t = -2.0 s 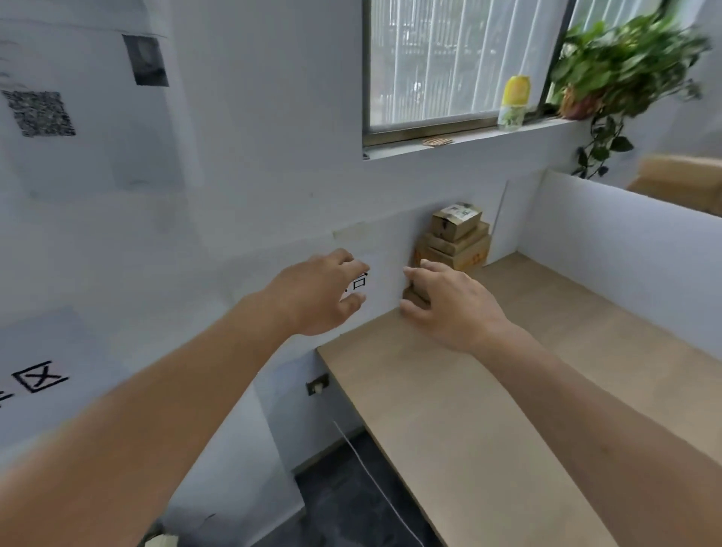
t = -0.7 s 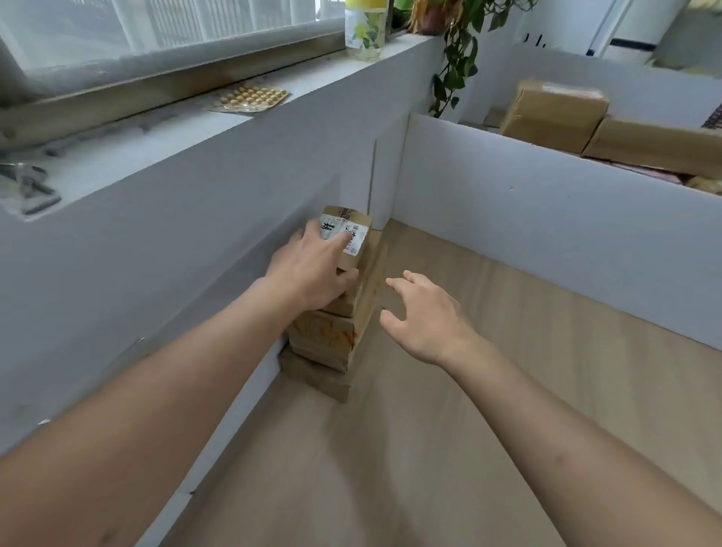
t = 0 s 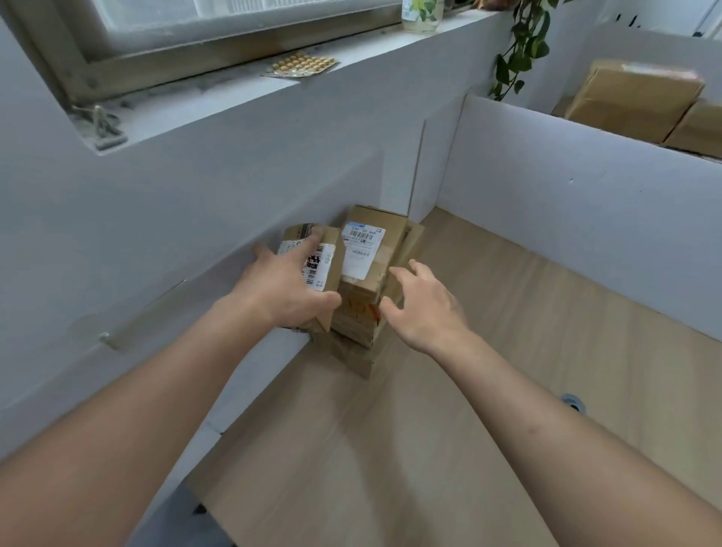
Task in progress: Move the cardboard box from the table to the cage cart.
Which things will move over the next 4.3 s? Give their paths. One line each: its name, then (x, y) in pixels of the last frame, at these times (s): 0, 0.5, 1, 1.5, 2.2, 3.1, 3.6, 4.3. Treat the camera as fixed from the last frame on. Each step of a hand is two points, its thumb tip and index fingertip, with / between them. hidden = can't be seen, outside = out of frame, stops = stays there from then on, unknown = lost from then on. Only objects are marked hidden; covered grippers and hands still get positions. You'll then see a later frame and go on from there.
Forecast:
small cardboard box with dark printed tape: (309, 271) (272, 313) (280, 315) (281, 323) outside hidden hidden hidden
flat cardboard box with blue-cornered label: (368, 249) (363, 249) (368, 247) (371, 267) (285, 467) outside hidden outside
left hand: (336, 296)/(320, 229) (294, 336)/(283, 267) (299, 342)/(292, 279) (301, 346)/(292, 286) outside/(152, 526) outside unknown
right hand: (383, 294)/(393, 264) (367, 288)/(358, 266) (320, 268)/(365, 236) (336, 301)/(368, 253) outside/(279, 447) outside unknown

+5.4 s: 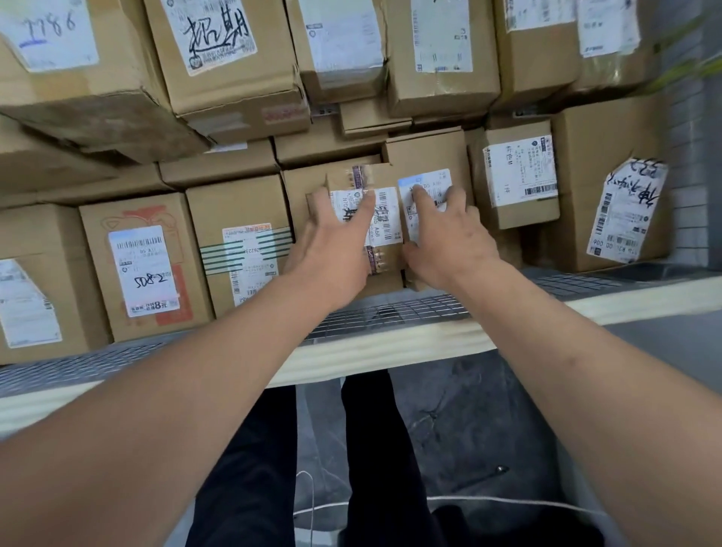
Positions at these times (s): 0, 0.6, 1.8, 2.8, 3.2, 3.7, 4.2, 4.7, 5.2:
small cardboard box with dark printed tape: (365, 217) (374, 223) (370, 234) stops
flat cardboard box with blue-cornered label: (430, 189) (430, 196) (440, 219) stops
left hand: (358, 260)/(368, 192) (367, 258)/(391, 201) unknown
right hand: (405, 244)/(419, 187) (419, 251)/(417, 198) unknown

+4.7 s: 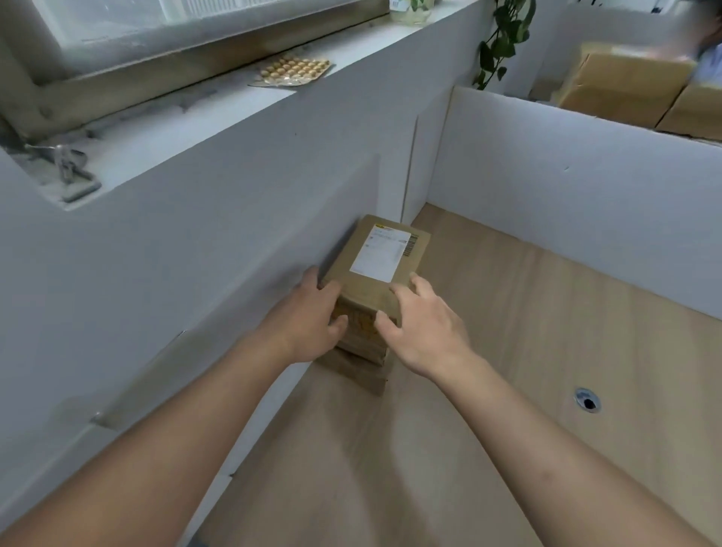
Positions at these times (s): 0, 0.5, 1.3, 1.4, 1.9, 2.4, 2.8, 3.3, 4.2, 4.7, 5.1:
cardboard box with orange print: (376, 266) (399, 277) (474, 323) (475, 334) (457, 369) (427, 443) outside outside hidden hidden hidden
cardboard box with handwritten label and red-marked sticker: (363, 345) (363, 345) (375, 301) (376, 301) (365, 337) (312, 495) outside outside hidden hidden hidden
left hand: (346, 317)/(338, 298) (324, 322)/(356, 290) (402, 337)/(383, 290) (402, 336)/(378, 288) (388, 385)/(369, 327) outside/(313, 473) outside outside unknown
right hand: (378, 309)/(393, 281) (348, 281)/(413, 256) (427, 332)/(484, 293) (428, 344)/(483, 304) (416, 392)/(461, 342) (401, 527)/(426, 428) outside outside unknown

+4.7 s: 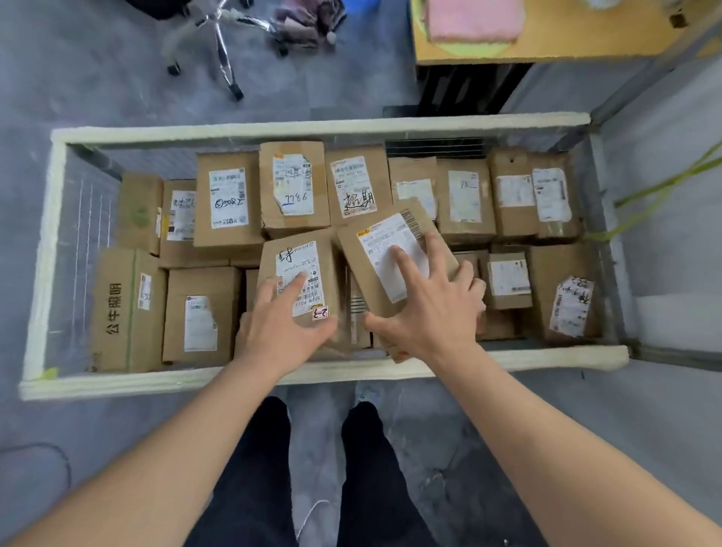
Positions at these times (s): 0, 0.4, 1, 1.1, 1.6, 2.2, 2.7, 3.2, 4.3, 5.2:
cardboard box with orange print: (399, 265) (349, 280) (345, 295) (352, 296) (361, 296) (359, 300) (359, 300) (359, 300) hidden hidden
cardboard box with handwritten label and red-marked sticker: (300, 288) (263, 285) (275, 301) (281, 301) (292, 301) (289, 313) (289, 313) (289, 313) hidden hidden
left hand: (337, 316)/(303, 270) (299, 304)/(270, 267) (305, 341)/(280, 281) (299, 343)/(284, 284) (303, 320)/(307, 283) (310, 297)/(320, 261) (349, 283)/(399, 203) unknown
right hand: (363, 316)/(398, 251) (317, 302)/(352, 258) (322, 313)/(349, 271) (334, 318)/(355, 272) (337, 313)/(339, 275) (322, 293)/(339, 270) (362, 321)/(416, 289) unknown

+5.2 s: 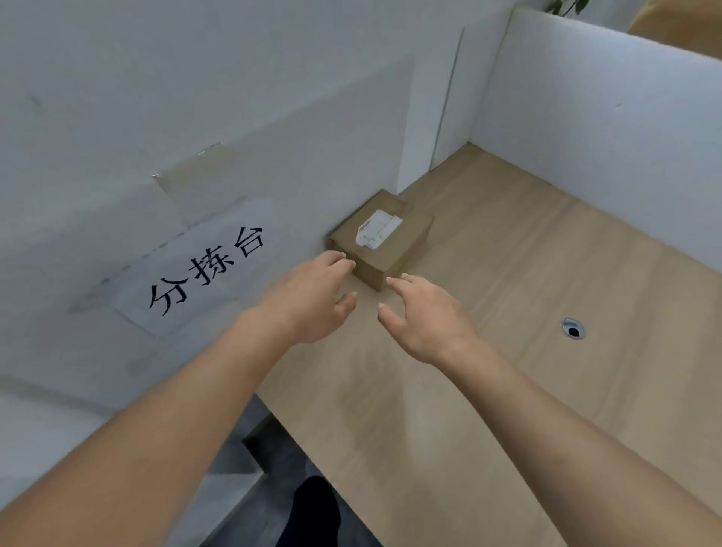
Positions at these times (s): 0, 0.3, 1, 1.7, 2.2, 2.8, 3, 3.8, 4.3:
wide cardboard box with clear tape and split label: (380, 237) (380, 237) (390, 242) (395, 240) (381, 239) (283, 290) (241, 332) (160, 534) outside
left hand: (355, 291)/(351, 259) (354, 253)/(354, 244) (362, 257)/(364, 235) (366, 256)/(369, 229) (349, 274)/(346, 229) (240, 368)/(212, 295) (189, 430)/(161, 346) outside outside
right hand: (380, 302)/(389, 275) (374, 265)/(383, 265) (390, 257)/(410, 247) (393, 271)/(418, 247) (395, 269)/(418, 234) (305, 349)/(330, 282) (257, 404)/(288, 326) outside/(168, 522) outside

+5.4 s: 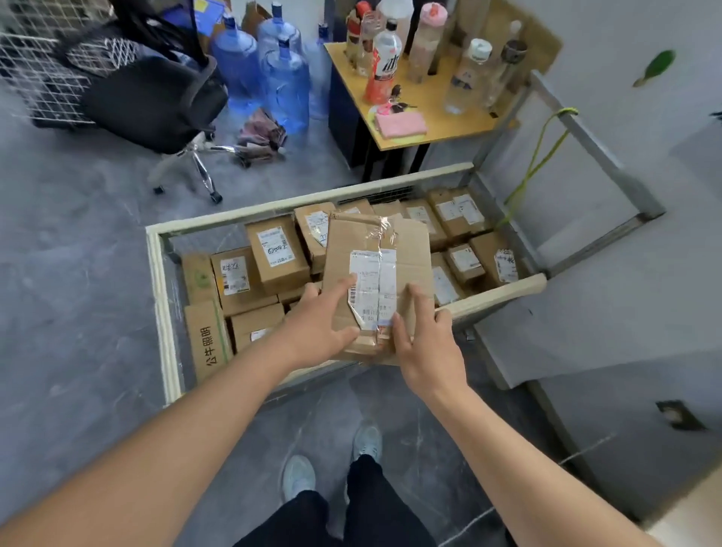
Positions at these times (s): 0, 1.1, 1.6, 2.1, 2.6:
wide cardboard box with clear tape and split label: (377, 285) (271, 311) (278, 319) (285, 326) (291, 327)
left hand: (359, 326)/(353, 271) (263, 326)/(256, 305) (271, 349)/(263, 310) (270, 358)/(271, 315) (282, 351)/(285, 313)
right hand: (395, 311)/(409, 282) (287, 312)/(289, 298) (304, 340)/(288, 299) (319, 346)/(296, 306) (307, 339)/(295, 309)

